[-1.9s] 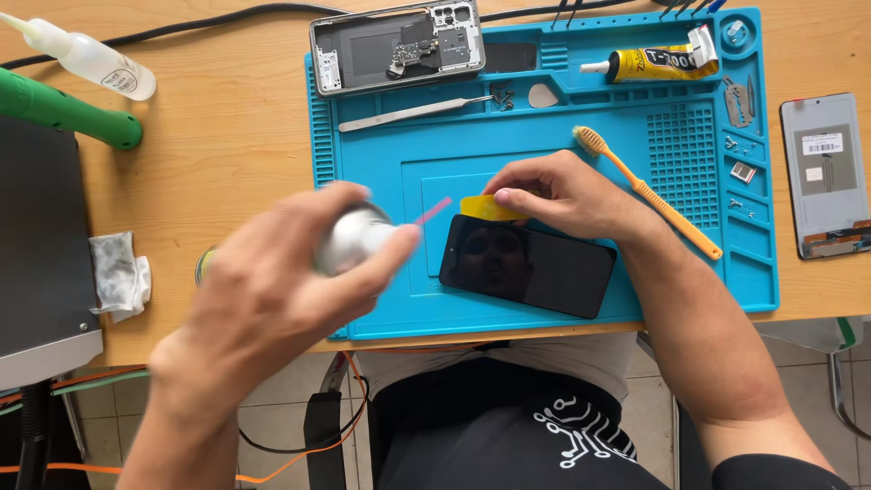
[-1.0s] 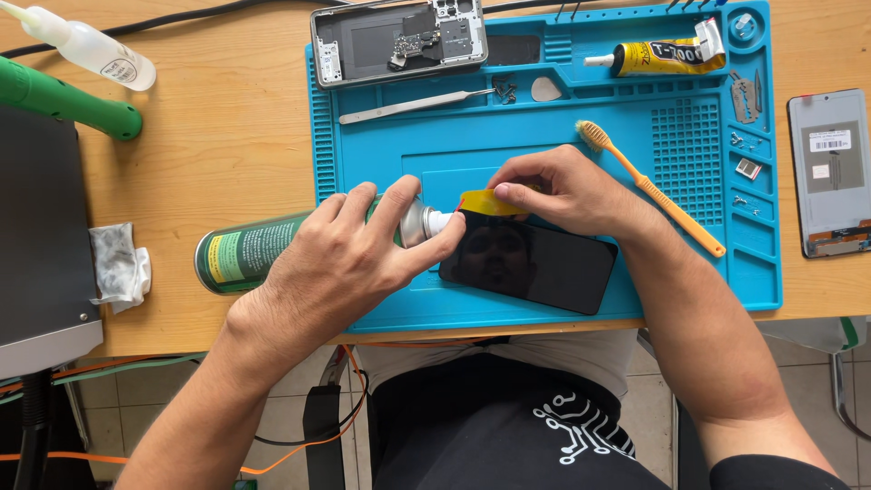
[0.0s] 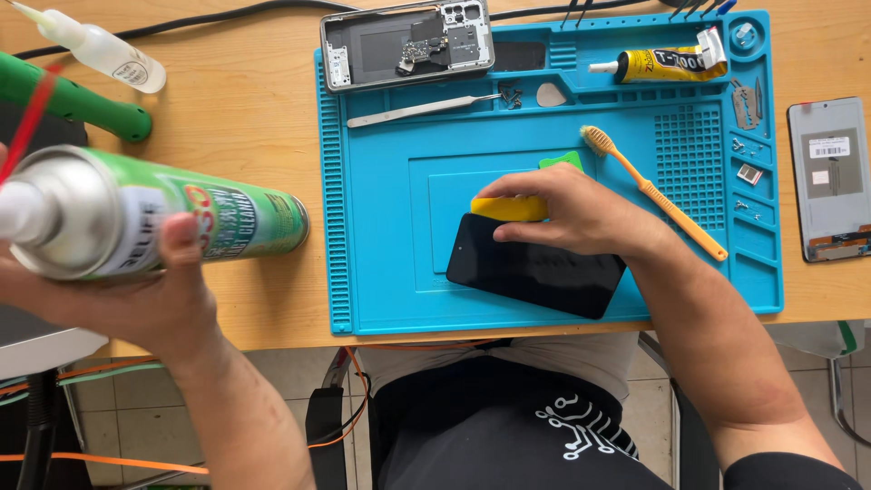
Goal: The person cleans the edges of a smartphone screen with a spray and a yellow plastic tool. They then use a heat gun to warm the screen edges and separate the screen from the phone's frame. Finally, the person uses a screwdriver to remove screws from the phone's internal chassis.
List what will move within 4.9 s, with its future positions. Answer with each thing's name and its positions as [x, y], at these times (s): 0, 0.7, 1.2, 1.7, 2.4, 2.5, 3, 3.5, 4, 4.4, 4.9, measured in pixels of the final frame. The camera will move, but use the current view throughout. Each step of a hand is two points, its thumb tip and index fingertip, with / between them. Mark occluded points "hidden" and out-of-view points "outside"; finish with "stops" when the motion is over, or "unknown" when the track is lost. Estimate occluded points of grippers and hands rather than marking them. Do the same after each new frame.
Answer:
green spray can with red straw: [163, 218] [183, 212] stops
black smartphone: [536, 267] [506, 308] [510, 315] [507, 319] [509, 328] [508, 327] [508, 327] [508, 332] [510, 330] [508, 319] [541, 340]
yellow plastic pry card: [506, 208] [559, 256] [554, 259] [556, 256] [551, 255] [551, 252] [551, 254] [549, 254] [546, 255] [567, 259] [623, 360]
left hand: [181, 226]/outside [506, 301]/[460, 246] [516, 286]/[490, 248] [521, 287]/[501, 247] [526, 295]/[519, 257] [526, 293]/[517, 255] [524, 293]/[516, 256] [532, 301]/[530, 263] [531, 293]/[525, 257] [524, 283]/[506, 246] [556, 357]/[538, 355]
right hand: [496, 237]/[477, 201] [543, 259]/[541, 254] [539, 251]/[545, 276] [539, 247]/[539, 267] [548, 255]/[545, 285] [547, 257]/[548, 283] [553, 253]/[551, 275] [548, 256]/[531, 265] [549, 252]/[549, 264] [549, 260]/[552, 273] [608, 353]/[617, 338]

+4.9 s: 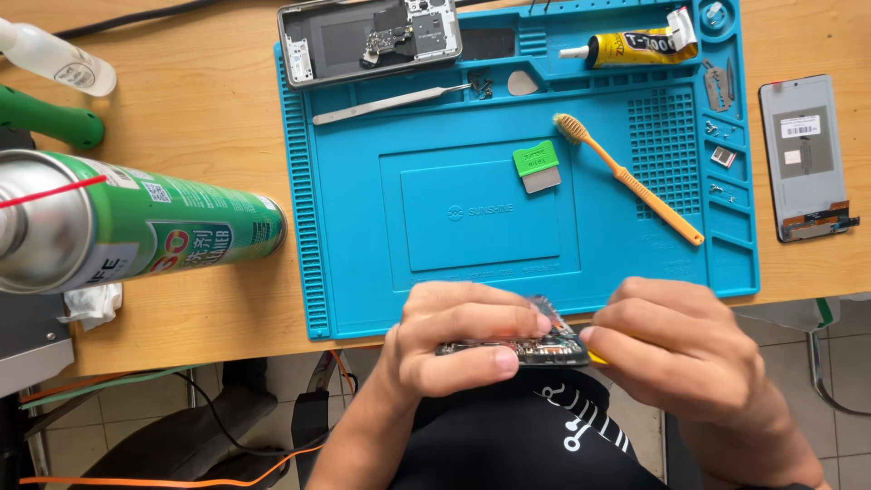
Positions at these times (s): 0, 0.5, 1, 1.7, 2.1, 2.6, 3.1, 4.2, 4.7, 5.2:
black smartphone: [514, 340] [501, 268] [500, 268] [506, 277] [507, 282] [524, 225] [541, 204] [455, 220] [451, 215] [474, 225]
yellow plastic pry card: [597, 357] [547, 294] [535, 291] [603, 333] [550, 350] [596, 233] [613, 193] [530, 260] [529, 265] [548, 219]
left hand: [529, 358]/[507, 360] [505, 274]/[510, 301] [483, 282]/[494, 300] [544, 295]/[482, 314] [546, 304]/[489, 325] [541, 234]/[569, 225] [533, 217]/[514, 163] [446, 193]/[432, 169] [441, 191]/[429, 166] [469, 205]/[450, 155]
right hand: [582, 350]/[591, 334] [544, 290]/[550, 280] [532, 286]/[537, 277] [578, 320]/[600, 312] [558, 368]/[554, 329] [598, 231]/[597, 229] [599, 205]/[584, 193] [510, 260]/[508, 276] [510, 265]/[513, 284] [531, 215]/[527, 241]

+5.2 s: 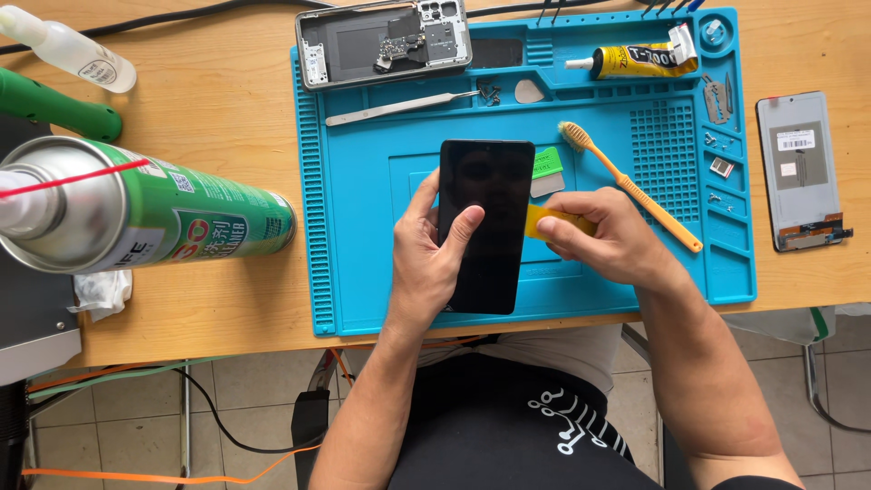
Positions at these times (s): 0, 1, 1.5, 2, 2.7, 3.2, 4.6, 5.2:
black smartphone: [483, 226] [473, 271] [470, 274] [472, 276] [480, 270] [479, 265] [459, 244] [451, 245]
yellow plastic pry card: [555, 222] [571, 238] [572, 241] [578, 254] [581, 310] [580, 306] [558, 238] [550, 242]
left hand: [479, 205]/[462, 157] [490, 267]/[508, 212] [486, 261]/[501, 210] [483, 266]/[501, 220] [528, 311]/[518, 311] [516, 279]/[548, 297] [522, 222]/[541, 191] [514, 283]/[527, 192]
right hand: [539, 218]/[534, 242] [561, 243]/[568, 257] [557, 238]/[555, 251] [564, 255]/[562, 267] [580, 303]/[580, 287] [584, 296]/[578, 284] [544, 242]/[556, 271] [544, 237]/[549, 265]

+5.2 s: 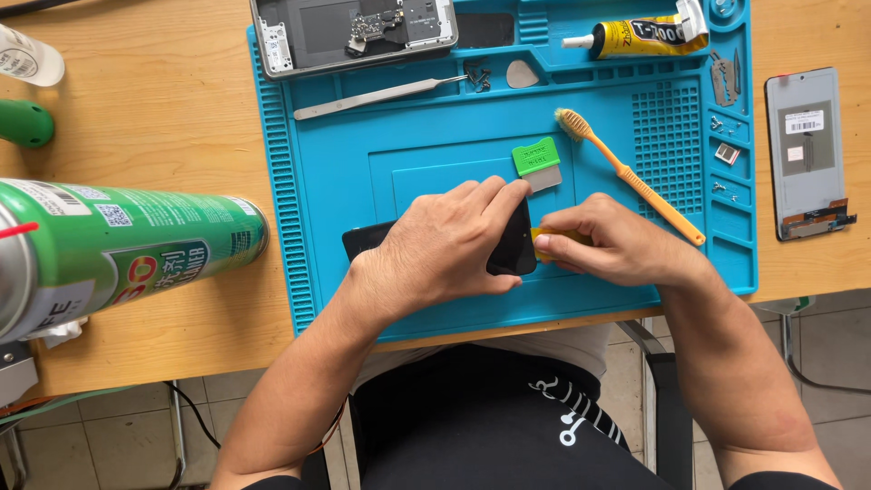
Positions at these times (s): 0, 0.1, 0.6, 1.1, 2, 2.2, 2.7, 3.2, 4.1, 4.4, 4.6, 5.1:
green spray can with red straw: [106, 248] [106, 248] [106, 248] [106, 248] [106, 248] [106, 248] [106, 248] [106, 248] [106, 248] [106, 248] [172, 251] [368, 226]
black smartphone: [440, 248] [440, 249] [444, 253] [444, 254] [444, 269] [442, 270] [460, 268] [460, 265] [455, 260] stops
yellow plastic pry card: [547, 242] [547, 244] [550, 241] [560, 224] [562, 242] [583, 247] [598, 235] [592, 234] [562, 192] [557, 188] stops
left hand: [509, 286]/[521, 189] [510, 288]/[522, 191] [512, 291]/[531, 200] [504, 292]/[521, 184] [495, 303]/[517, 228] [508, 267]/[516, 235] [522, 270]/[541, 234] [522, 267]/[540, 227] [527, 297]/[522, 228] [133, 281]/outside [267, 251]/[130, 240] [489, 205]/[543, 214]
right hand: [540, 237]/[546, 266] [539, 238]/[543, 267] [543, 233]/[544, 260] [548, 225]/[531, 239] [541, 232]/[543, 250] [570, 257]/[562, 229] [571, 234]/[564, 243] [571, 229]/[565, 239] [546, 203]/[532, 195] [559, 191]/[531, 185] [562, 186]/[530, 185] [565, 185]/[529, 187]

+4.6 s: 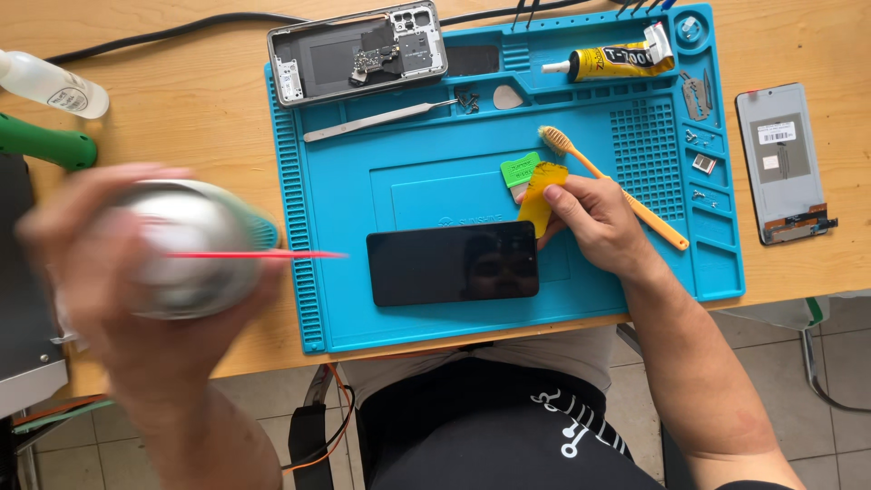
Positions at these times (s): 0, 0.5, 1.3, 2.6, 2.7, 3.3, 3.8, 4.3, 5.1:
green spray can with red straw: [197, 245] [366, 229] [369, 228] [165, 212] [120, 240] [128, 245] stops
black smartphone: [453, 263] [453, 263] [453, 263] [453, 263] [453, 263] [453, 263] [455, 281] stops
yellow plastic pry card: [542, 196] [542, 198] [539, 201] [536, 203] [535, 204] [540, 214] [551, 232] [525, 230] [522, 230]
left hand: [277, 245]/[167, 224] [470, 205]/[516, 211] [478, 206]/[517, 211] [226, 186]/[75, 190] [128, 212]/outside [398, 321]/[318, 250] [429, 312]/[400, 245] stops
right hand: [546, 194]/[519, 195] [549, 193]/[518, 198] [545, 198]/[519, 203] [537, 203]/[511, 209] [533, 208]/[512, 211] [535, 221]/[517, 215] [538, 246]/[539, 248] [511, 243]/[530, 251] [510, 245]/[529, 250]

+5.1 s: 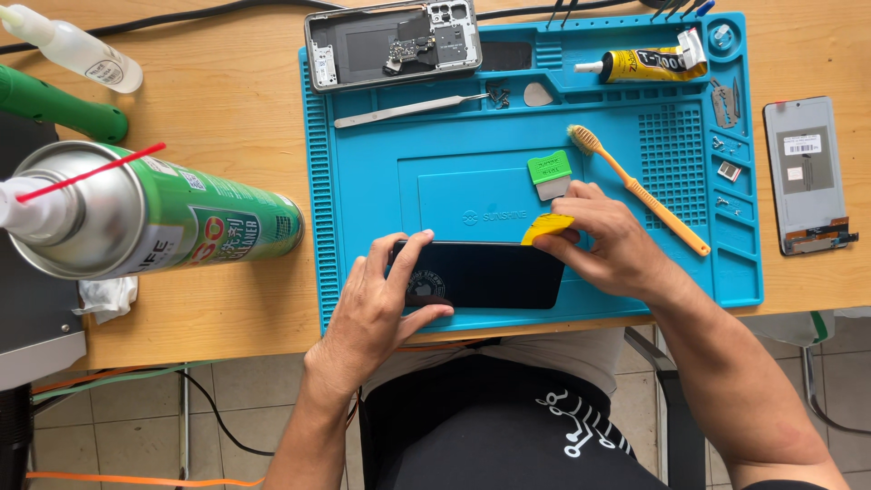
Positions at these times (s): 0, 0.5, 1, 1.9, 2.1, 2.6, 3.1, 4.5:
green spray can with red straw: [166, 216] [166, 216] [384, 238] [395, 233] [395, 234] [315, 201] [152, 230] [152, 230]
yellow plastic pry card: [547, 227] [543, 212] [549, 211] [546, 213] [547, 213] [544, 212] [549, 214] [504, 229]
left hand: [452, 307]/[427, 234] [199, 267]/outside [475, 239]/[535, 264] [504, 237]/[545, 251] [502, 236]/[545, 250] [387, 204]/[348, 194] [289, 308]/[77, 363] [446, 306]/[418, 236]
right hand: [534, 242]/[552, 247] [543, 224]/[530, 224] [550, 217]/[539, 231] [552, 214]/[526, 214] [551, 214]/[525, 215] [547, 224]/[525, 215] [539, 237]/[530, 227] [499, 238]/[525, 252]

